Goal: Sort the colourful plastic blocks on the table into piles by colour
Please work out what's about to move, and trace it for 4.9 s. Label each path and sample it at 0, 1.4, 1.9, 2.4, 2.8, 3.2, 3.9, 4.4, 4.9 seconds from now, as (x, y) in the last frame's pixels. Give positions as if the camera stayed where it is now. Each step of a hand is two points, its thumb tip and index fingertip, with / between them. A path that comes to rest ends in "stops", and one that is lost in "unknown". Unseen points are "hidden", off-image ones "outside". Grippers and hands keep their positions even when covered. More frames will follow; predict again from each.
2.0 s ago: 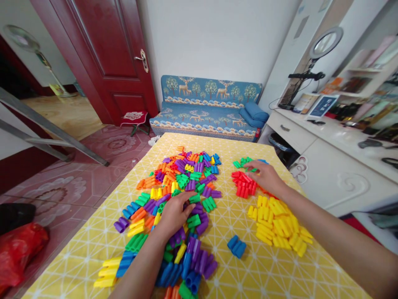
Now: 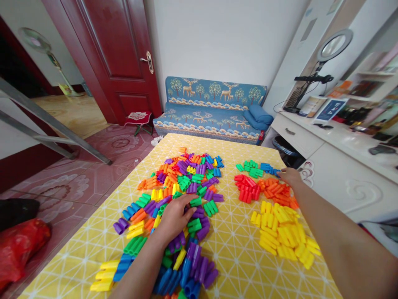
purple plastic block: (195, 257) (196, 263) (206, 217) (205, 219) (202, 221) (231, 161) stops
left hand: (194, 208)/(199, 197) (193, 208)/(199, 197) (199, 208)/(201, 209) stops
right hand: (277, 172)/(279, 173) (192, 276)/(183, 253) (201, 220)/(208, 210) (201, 223)/(205, 212) (207, 229)/(202, 218) (230, 166)/(231, 164) (229, 160)/(231, 155) (218, 184)/(220, 174) (213, 165)/(220, 157)

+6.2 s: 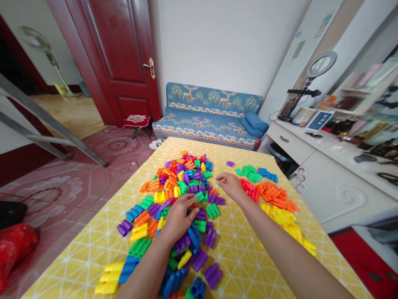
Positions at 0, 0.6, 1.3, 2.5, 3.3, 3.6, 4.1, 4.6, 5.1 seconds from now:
purple plastic block: (220, 201) (223, 197) (227, 166) (230, 164) stops
right hand: (217, 182)/(214, 180) (225, 198)/(221, 193) (228, 167)/(227, 164) (225, 212)/(223, 213) (224, 215)/(222, 219) (224, 215)/(220, 218) (224, 215)/(220, 218) (223, 212)/(220, 216) (222, 213)/(220, 213)

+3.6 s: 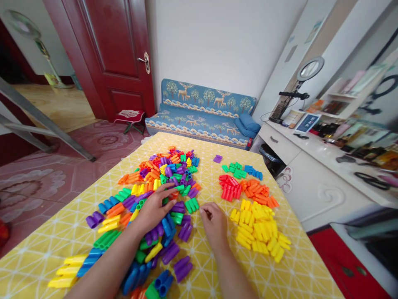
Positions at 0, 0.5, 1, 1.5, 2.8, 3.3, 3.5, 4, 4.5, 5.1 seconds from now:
green three-tube block: (192, 205) (192, 205) (192, 205) (192, 205) (192, 205) (192, 205) (192, 205) (191, 207) (192, 208) (218, 169)
right hand: (203, 210)/(199, 212) (203, 209)/(199, 212) (203, 207)/(200, 210) (202, 207)/(200, 208) (203, 207)/(200, 209) (202, 209)/(199, 203) (196, 211)/(193, 197) (195, 213)/(190, 197) (194, 214)/(188, 202) (215, 174)/(216, 168)

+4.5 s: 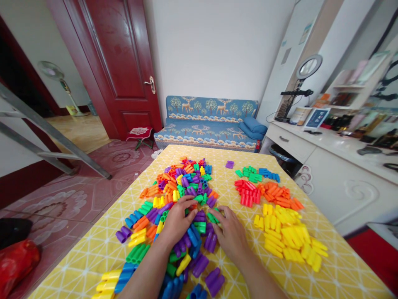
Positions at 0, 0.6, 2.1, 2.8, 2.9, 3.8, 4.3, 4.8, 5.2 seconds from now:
green three-tube block: (213, 217) (233, 175) (240, 173) stops
green plastic block: hidden hidden (200, 203) (199, 202) (199, 203) (208, 194) (240, 163) (242, 168) (242, 168)
left hand: (196, 210)/(200, 204) (196, 209)/(200, 204) (195, 213)/(201, 199) (199, 188)/(200, 179) (200, 192)/(200, 183) (195, 198)/(199, 194) (195, 198)/(199, 193) (195, 198)/(199, 193) (192, 202)/(199, 192)
right hand: (216, 223)/(208, 211) (231, 180)/(230, 174) (205, 207)/(198, 196) (203, 205)/(198, 195) (202, 205)/(197, 196) (211, 197)/(210, 190) (243, 164)/(243, 162) (253, 172)/(252, 173) (227, 176)/(225, 174)

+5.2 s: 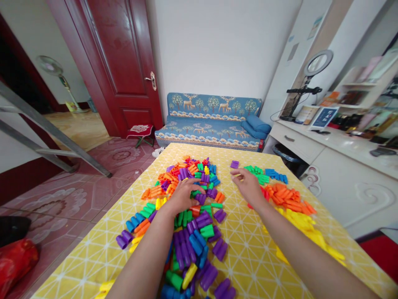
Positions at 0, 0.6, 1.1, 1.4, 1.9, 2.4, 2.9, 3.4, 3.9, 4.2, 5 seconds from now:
green plastic block: (195, 194) (204, 196) (213, 196) (214, 197) (229, 188) (260, 171) stops
purple plastic block: hidden hidden hidden hidden hidden (200, 194) (200, 194) (206, 191) (204, 171) (202, 168) (217, 189)
left hand: (197, 203)/(205, 194) (198, 201)/(209, 192) (211, 198)/(213, 188) (215, 200)/(212, 193) (209, 199)/(211, 188) (204, 202)/(207, 191) (203, 201)/(206, 193) (210, 197)/(209, 186) (207, 173)/(204, 165) (200, 162)/(196, 153) (219, 195)/(221, 182)
right hand: (234, 177)/(232, 175) (212, 209)/(209, 192) (214, 204)/(216, 189) (209, 208)/(213, 191) (227, 191)/(232, 183) (258, 173)/(261, 169) (240, 177)/(240, 174) (212, 205)/(214, 191) (193, 223)/(193, 208) outside/(156, 250) (219, 192)/(219, 187)

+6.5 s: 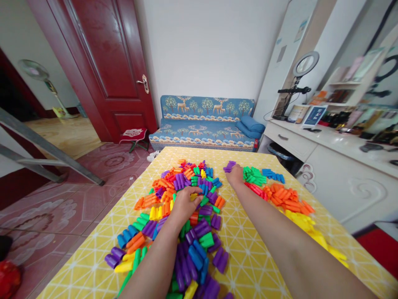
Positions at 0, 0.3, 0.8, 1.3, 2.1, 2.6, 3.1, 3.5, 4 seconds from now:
green plastic block: hidden hidden hidden (206, 190) (224, 193) (215, 191) (211, 194) (210, 197) (220, 176)
green plastic block: hidden hidden hidden (201, 205) (200, 202) (208, 195) (206, 193) (206, 193) (202, 188)
left hand: (201, 197)/(203, 191) (200, 199)/(203, 193) (202, 199)/(203, 190) (204, 195)/(208, 186) (200, 204)/(203, 197) (206, 195)/(208, 191) (210, 196)/(206, 187) (208, 195)/(209, 189) (202, 191)/(202, 185)
right hand: (228, 172)/(231, 167) (219, 185)/(217, 182) (209, 199)/(208, 189) (207, 199)/(210, 189) (221, 190)/(219, 190) (214, 194)/(214, 186) (208, 199)/(208, 187) (214, 194)/(212, 190) (221, 179)/(222, 173)

